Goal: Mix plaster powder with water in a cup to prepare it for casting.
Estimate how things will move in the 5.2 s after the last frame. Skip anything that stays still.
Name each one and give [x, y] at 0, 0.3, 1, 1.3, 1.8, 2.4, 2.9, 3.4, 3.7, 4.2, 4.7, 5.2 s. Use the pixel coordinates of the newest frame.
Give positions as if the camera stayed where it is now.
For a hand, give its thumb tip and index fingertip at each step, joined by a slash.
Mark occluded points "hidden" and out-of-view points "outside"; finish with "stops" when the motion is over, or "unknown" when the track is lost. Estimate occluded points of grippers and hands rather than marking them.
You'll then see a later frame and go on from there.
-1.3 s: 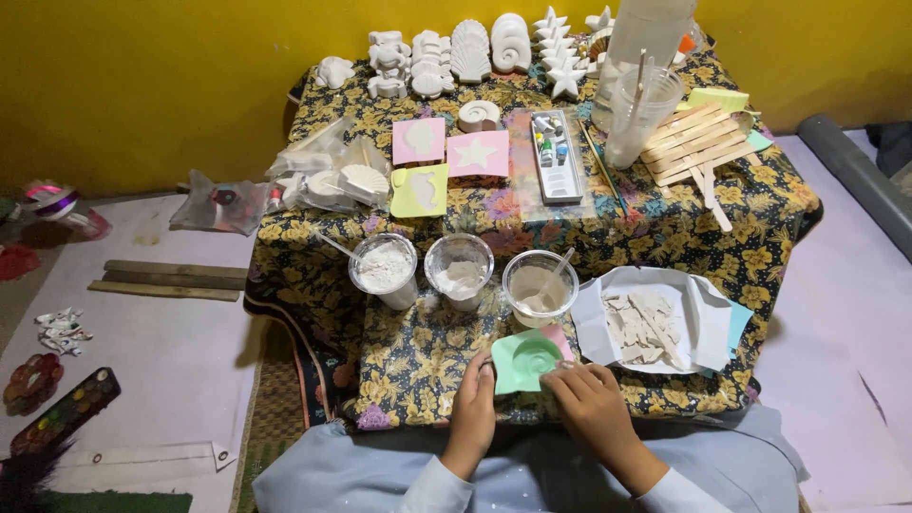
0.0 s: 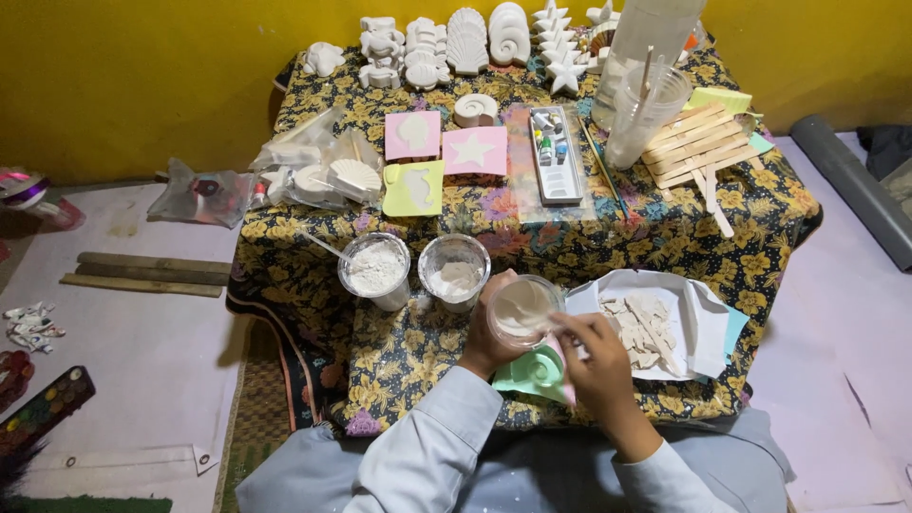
clear plastic cup of wet plaster mix: [523, 313] [528, 315] [535, 314] [538, 315] [549, 318] [538, 309] [532, 313] [531, 312] stops
plastic stirring spoon: [550, 328] [547, 335] [539, 317] [531, 325] [557, 332] [567, 313] [534, 306] stops
left hand: [552, 330]/[512, 278] [551, 333]/[517, 280] [559, 331]/[520, 283] [557, 338]/[522, 283] [565, 339]/[535, 286] [555, 337]/[520, 278] [554, 337]/[520, 282] [551, 338]/[516, 282] [549, 337]/[515, 283] [552, 331]/[522, 276] stops
right hand: [551, 331]/[549, 311] [543, 341]/[540, 321] [548, 326]/[544, 320] [544, 342]/[537, 337] [580, 332]/[569, 329] [624, 342]/[610, 330] [549, 321]/[536, 320] [536, 312]/[541, 320] [531, 310]/[535, 320] [535, 299]/[538, 309] stops

